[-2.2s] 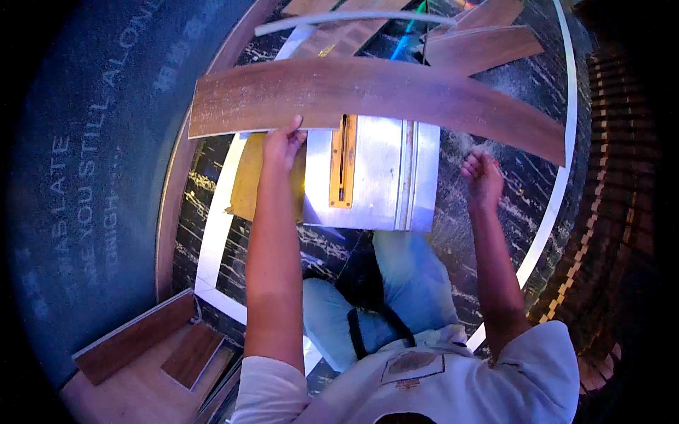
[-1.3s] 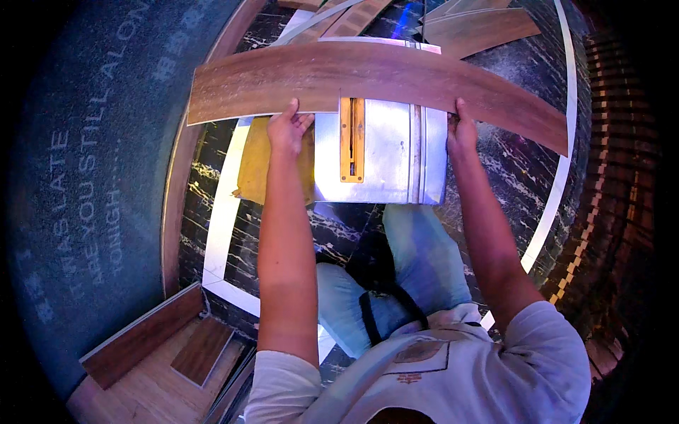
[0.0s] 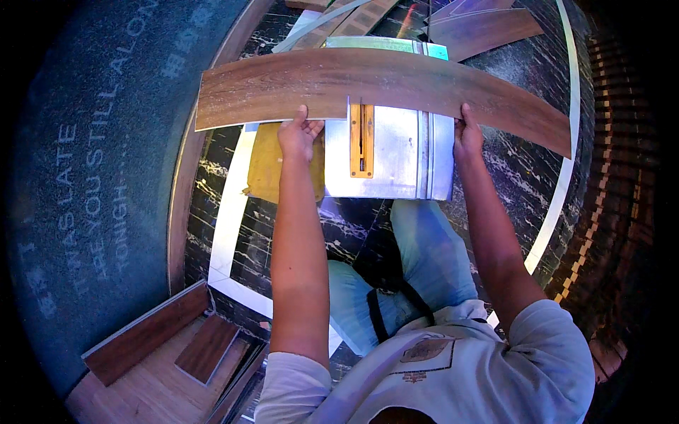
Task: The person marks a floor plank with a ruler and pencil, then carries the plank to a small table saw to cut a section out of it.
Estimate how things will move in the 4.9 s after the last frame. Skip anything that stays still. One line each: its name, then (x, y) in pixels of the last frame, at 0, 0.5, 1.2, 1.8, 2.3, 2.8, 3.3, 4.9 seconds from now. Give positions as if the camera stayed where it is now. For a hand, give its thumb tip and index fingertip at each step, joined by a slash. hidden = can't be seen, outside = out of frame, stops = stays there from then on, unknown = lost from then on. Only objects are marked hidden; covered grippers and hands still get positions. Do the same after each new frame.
long brown notched floor plank: (378, 77) (374, 80) (378, 69) (380, 92) (500, 276) (493, 328) (464, 267) (378, 77)
left hand: (304, 107)/(305, 110) (303, 110)/(305, 114) (308, 97)/(308, 99) (288, 165)/(289, 150) (376, 368)/(366, 333) (390, 381)/(392, 361) (358, 344)/(350, 317) (314, 108)/(310, 105)
right hand: (466, 107)/(461, 105) (466, 111)/(461, 106) (468, 97)/(463, 94) (511, 99)/(509, 96) (481, 329)/(484, 290) (473, 366)/(474, 343) (606, 226)/(595, 197) (467, 106)/(463, 101)

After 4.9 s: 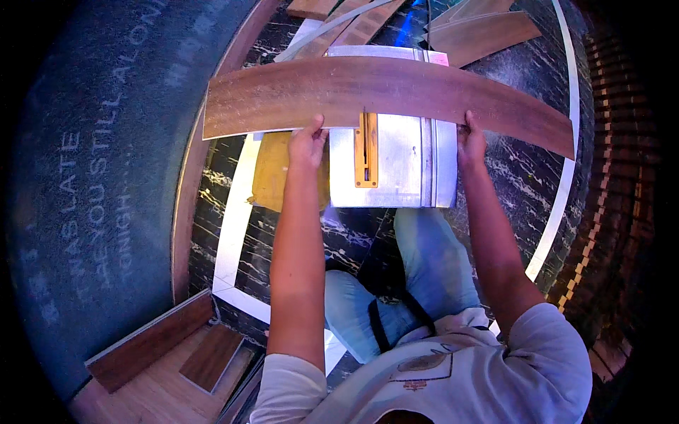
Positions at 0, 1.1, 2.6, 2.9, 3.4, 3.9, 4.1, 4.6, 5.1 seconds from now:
long brown notched floor plank: (382, 86) (386, 85) (386, 90) (388, 82) (426, 121) (522, 297) (535, 324) (541, 339) (507, 286)
left hand: (319, 118)/(314, 114) (316, 116)/(312, 115) (310, 122)/(308, 120) (308, 113)/(306, 110) (333, 237)/(323, 202) (413, 382)/(410, 344) (428, 394)/(425, 365) (431, 400)/(433, 378) (397, 377)/(386, 347)
right hand: (470, 113)/(466, 108) (466, 110)/(462, 110) (462, 113)/(458, 115) (461, 105)/(459, 107) (551, 125)/(544, 118) (505, 348)/(506, 325) (517, 365)/(518, 343) (518, 379)/(515, 361) (604, 232)/(589, 203)

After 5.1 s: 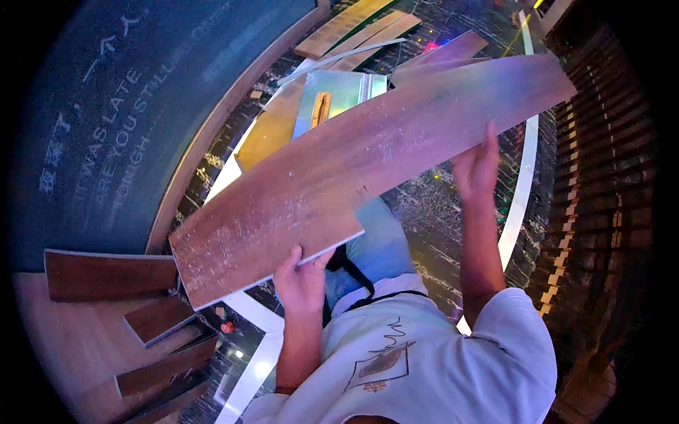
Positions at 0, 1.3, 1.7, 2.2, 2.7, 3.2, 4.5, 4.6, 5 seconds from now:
long brown notched floor plank: (371, 148) (336, 93) (336, 93) (335, 93) (337, 96) stops
left hand: (295, 249)/(291, 224) (289, 106)/(288, 104) (293, 106)/(291, 102) (293, 108)/(291, 104) stops
right hand: (480, 125)/(460, 114) (393, 111)/(392, 109) (395, 111)/(397, 109) (396, 110)/(397, 108) (397, 114)/(398, 111) stops

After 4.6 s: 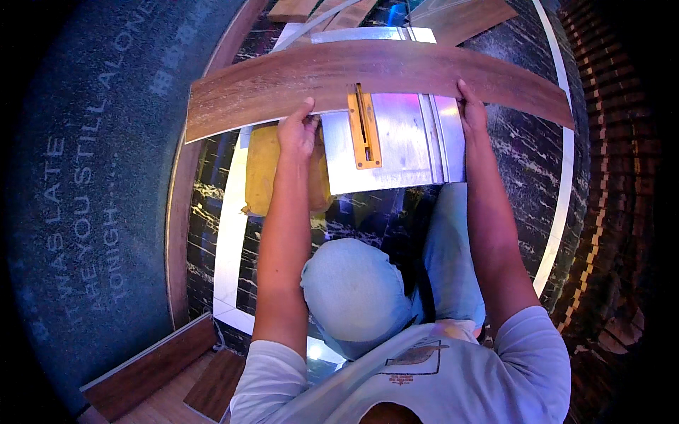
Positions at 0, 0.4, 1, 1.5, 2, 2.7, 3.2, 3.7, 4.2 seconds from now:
right hand: (459, 84)/(457, 78) (459, 83)/(457, 80) (458, 84)/(461, 83) (462, 85)/(463, 86) (462, 88)/(463, 90) (461, 93)/(459, 93) (459, 91)/(457, 89) (465, 97)/(464, 100) (466, 107)/(465, 107)

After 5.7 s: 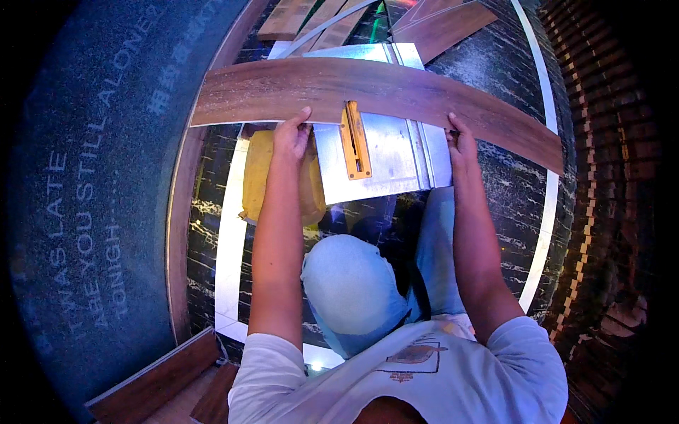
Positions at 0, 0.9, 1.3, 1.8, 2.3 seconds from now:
long brown notched floor plank: (371, 85) (370, 86) (369, 86) (366, 71) (375, 73)
left hand: (307, 110)/(299, 105) (302, 112)/(295, 106) (306, 111)/(299, 106) (297, 98)/(293, 96) (287, 108)/(290, 109)
right hand: (450, 115)/(451, 119) (446, 109)/(444, 112) (449, 111)/(448, 113) (440, 90)/(438, 90) (434, 78)/(421, 77)

